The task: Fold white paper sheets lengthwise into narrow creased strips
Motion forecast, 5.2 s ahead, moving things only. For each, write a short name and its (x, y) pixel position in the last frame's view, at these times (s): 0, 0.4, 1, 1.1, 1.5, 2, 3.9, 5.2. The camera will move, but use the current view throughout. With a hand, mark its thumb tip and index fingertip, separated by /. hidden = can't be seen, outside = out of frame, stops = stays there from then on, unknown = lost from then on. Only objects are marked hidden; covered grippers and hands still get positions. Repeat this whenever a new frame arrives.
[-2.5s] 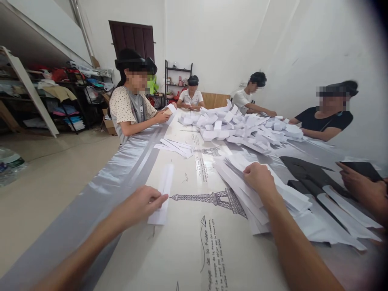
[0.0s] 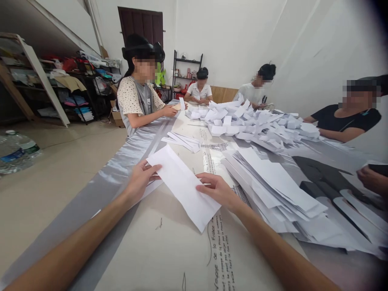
white paper sheet: (182, 185) (182, 179) (184, 168) (184, 173) (196, 168) (199, 169) (191, 172) (190, 168)
left hand: (164, 165)/(162, 160) (171, 171)/(171, 170) (159, 172)/(161, 172) (162, 178)/(166, 180) (173, 171)/(175, 180) (174, 173)/(176, 174) (164, 176)/(165, 172) (159, 161)/(155, 145)
right hand: (197, 187)/(192, 181) (204, 188)/(196, 178) (218, 166)/(215, 161) (219, 164)/(218, 160) (239, 157)/(226, 154) (214, 168)/(215, 162) (227, 169)/(231, 174) (225, 165)/(227, 153)

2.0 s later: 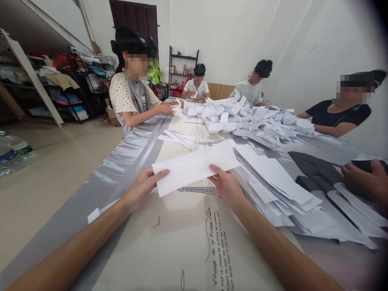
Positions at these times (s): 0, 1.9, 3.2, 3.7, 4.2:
white paper sheet: (195, 167) (187, 170) (187, 165) (187, 161) (185, 162)
left hand: (171, 172)/(173, 172) (160, 175)/(162, 170) (155, 159)/(151, 144) (156, 162)/(149, 142) (152, 160)/(148, 144)
right hand: (211, 165)/(212, 160) (224, 166)/(228, 171) (222, 162)/(223, 150) stops

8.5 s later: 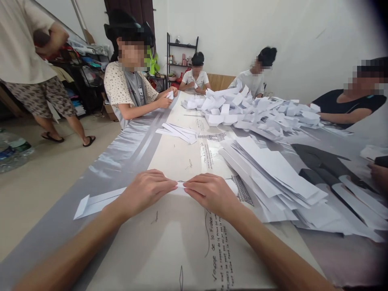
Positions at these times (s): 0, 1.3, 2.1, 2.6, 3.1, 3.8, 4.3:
white paper sheet: (181, 187) (193, 160) (203, 165) (202, 166) (206, 172) (204, 176) (203, 203)
left hand: (175, 187)/(178, 189) (167, 167)/(165, 170) (187, 188)/(185, 199) (192, 201)/(191, 210) (194, 203)/(191, 215) (193, 201)/(187, 211) (193, 196)/(189, 206)
right hand: (187, 188)/(183, 191) (205, 162)/(199, 160) (202, 167)/(198, 166) (202, 164)/(200, 173) (215, 156)/(211, 160) (211, 157)/(208, 163) (211, 161)/(213, 169)

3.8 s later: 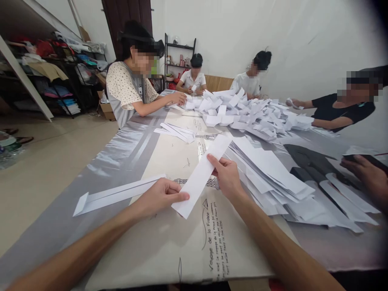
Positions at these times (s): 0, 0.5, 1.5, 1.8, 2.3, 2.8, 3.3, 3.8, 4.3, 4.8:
white paper sheet: (202, 173) (201, 198) (170, 178) (171, 176) (161, 163) (166, 160) (158, 155) (157, 154) (153, 155) (155, 149)
left hand: (191, 197)/(186, 206) (191, 192)/(188, 201) (138, 143)/(143, 149) (129, 142)/(140, 150) (156, 154)/(158, 167) (176, 173)/(171, 185) (176, 173)/(176, 182) (176, 171)/(174, 183) (182, 178)/(176, 193) (185, 179)/(182, 188)
right hand: (209, 156)/(206, 161) (208, 159)/(210, 167) (181, 182)/(182, 188) (184, 181)/(185, 187) (183, 186)/(183, 194) (188, 177)/(189, 193) (191, 173)/(195, 186) (193, 171)/(195, 187) (188, 173)/(191, 190) (188, 172)/(189, 189)

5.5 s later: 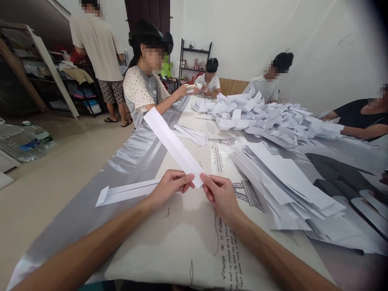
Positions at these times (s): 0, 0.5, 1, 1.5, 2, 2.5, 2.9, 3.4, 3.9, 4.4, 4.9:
white paper sheet: (174, 148) (176, 154) (167, 167) (200, 213) (202, 215) (203, 219) (202, 217) (201, 222) (205, 227) stops
left hand: (197, 176)/(190, 191) (181, 159)/(185, 168) (144, 143)/(144, 144) (189, 166)/(180, 183) (185, 163)/(184, 178) (185, 162)/(184, 177) (190, 166)/(187, 182) (194, 173)/(190, 187) stops
right hand: (202, 175)/(208, 194) (198, 179)/(209, 197) (192, 188)/(206, 207) (199, 178)/(208, 194) (199, 181)/(208, 196) (197, 183)/(207, 197) (198, 182)/(207, 196) (203, 178)/(203, 186) (205, 177)/(210, 190) stops

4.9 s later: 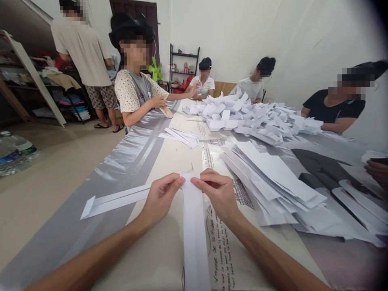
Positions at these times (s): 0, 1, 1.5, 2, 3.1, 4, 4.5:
white paper sheet: (195, 231) (174, 225) (170, 229) (174, 225) (204, 218) (201, 218) (188, 198)
left hand: (183, 178)/(182, 191) (185, 179)/(177, 194) (188, 183)/(178, 197) (193, 188)/(179, 201) (198, 192)/(197, 210) (176, 170)/(167, 185) (164, 161)/(156, 174)
right hand: (193, 180)/(199, 190) (199, 171)/(201, 184) (200, 169)/(207, 189) (203, 168)/(201, 178) (203, 167)/(189, 172) (182, 192)/(183, 197) (181, 195)/(178, 196)

